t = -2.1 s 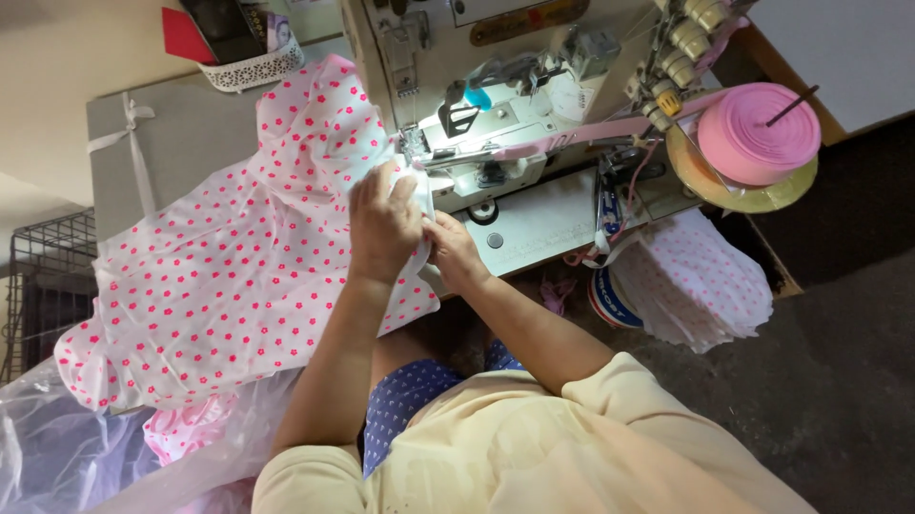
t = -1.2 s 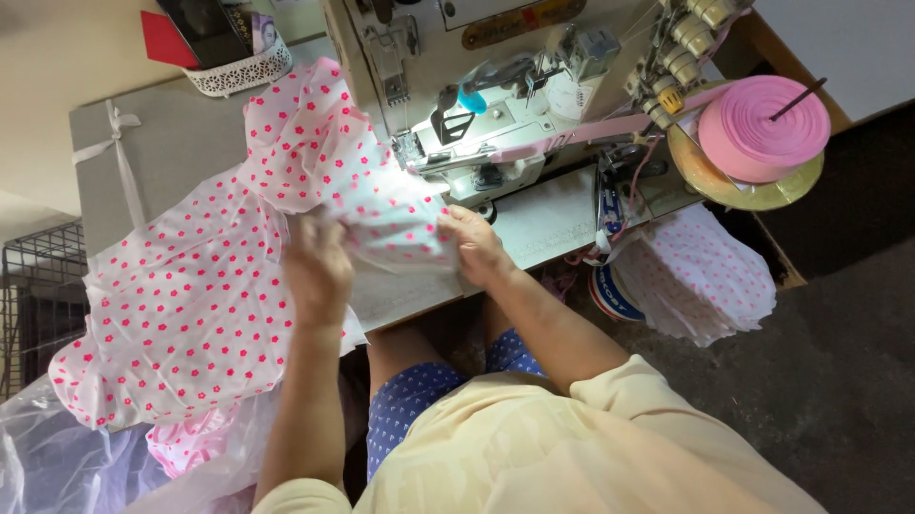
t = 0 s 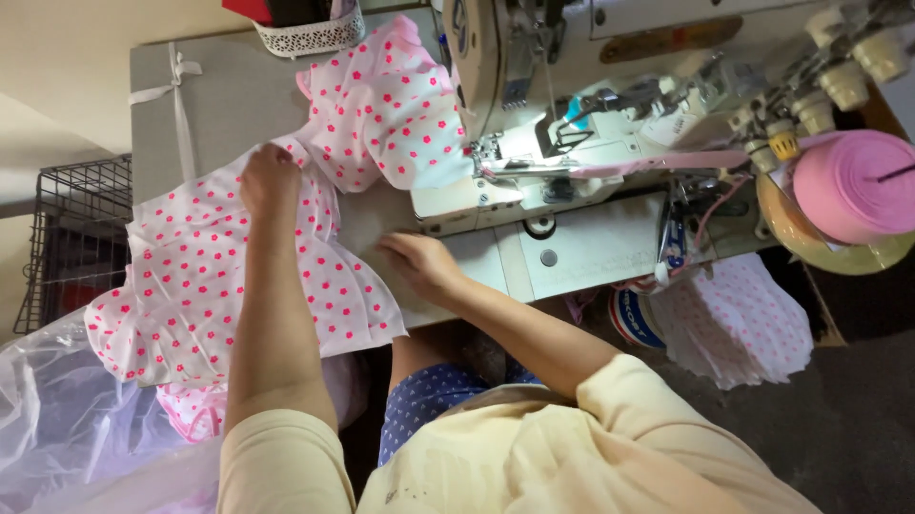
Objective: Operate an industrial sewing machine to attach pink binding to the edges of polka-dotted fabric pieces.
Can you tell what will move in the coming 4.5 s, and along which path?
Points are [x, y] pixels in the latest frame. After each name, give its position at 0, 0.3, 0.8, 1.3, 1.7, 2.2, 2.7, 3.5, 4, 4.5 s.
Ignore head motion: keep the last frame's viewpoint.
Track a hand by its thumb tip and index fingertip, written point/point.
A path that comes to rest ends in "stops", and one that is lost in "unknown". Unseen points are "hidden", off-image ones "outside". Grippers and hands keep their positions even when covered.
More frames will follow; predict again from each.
white fabric piece with pink dots: [236, 271] [237, 260] [251, 261] [413, 277] [422, 279] [457, 263] [474, 240] [434, 149] [397, 103] [397, 103]
left hand: [286, 160]/[284, 157] [275, 175]/[284, 170] [343, 225]/[341, 208] [481, 228]/[486, 194] [489, 208]/[489, 173] [488, 201]/[495, 185] [432, 276]/[441, 267] [464, 176]/[457, 142] [294, 129]/[299, 121] [288, 169]/[296, 168]
right hand: [384, 248]/[375, 242] [326, 205]/[316, 179] [365, 325]/[350, 333] [462, 275]/[455, 273] [479, 261]/[471, 259] [474, 266]/[470, 269] [509, 247]/[501, 252] [491, 218]/[483, 224] [441, 251]/[437, 254] [330, 191]/[323, 168]

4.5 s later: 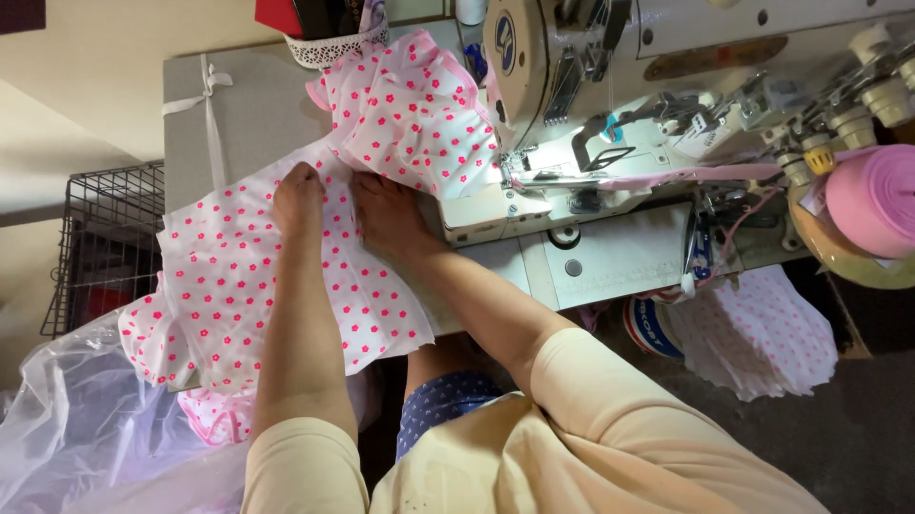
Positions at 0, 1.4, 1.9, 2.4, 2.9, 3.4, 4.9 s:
white fabric piece with pink dots: [272, 271] [444, 286] [481, 277] [510, 242] [499, 211] [464, 176] [434, 133]
white fabric piece with pink dots: hidden [287, 287] [287, 287] [287, 287] [287, 287] [287, 287] [258, 282]
left hand: [315, 187]/[323, 185] [515, 238]/[510, 207] [513, 221]/[522, 211] [501, 256]/[518, 231] [464, 198]/[466, 187] [496, 188]/[490, 155] [222, 255]/[223, 239]
right hand: [357, 208]/[350, 186] [497, 277]/[489, 277] [498, 271]/[491, 259] [522, 228]/[515, 235] [506, 233]/[507, 226] [510, 229]/[507, 235] [392, 339]/[395, 356]

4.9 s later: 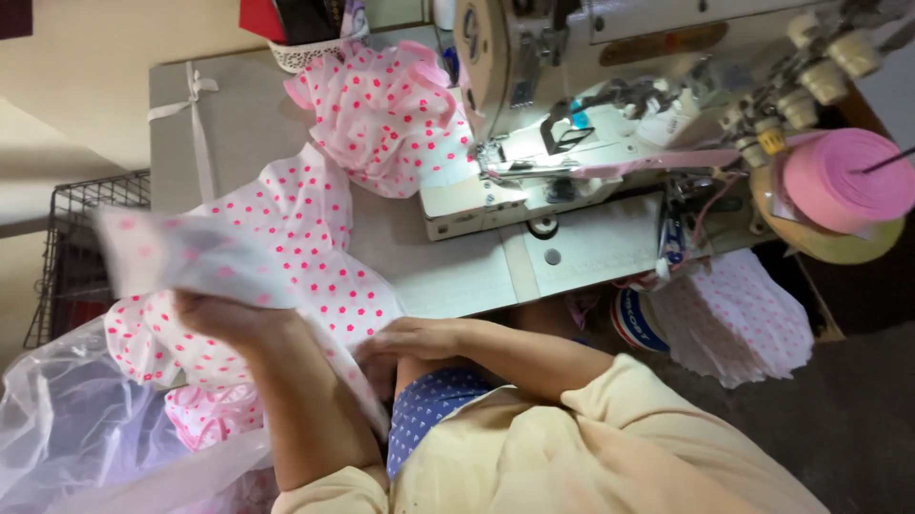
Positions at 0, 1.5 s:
white fabric piece with pink dots: [236, 278] [440, 263]
left hand: [200, 254]/[201, 239] [487, 214]/[496, 197]
right hand: [369, 331]/[374, 350] [476, 267]/[470, 274]

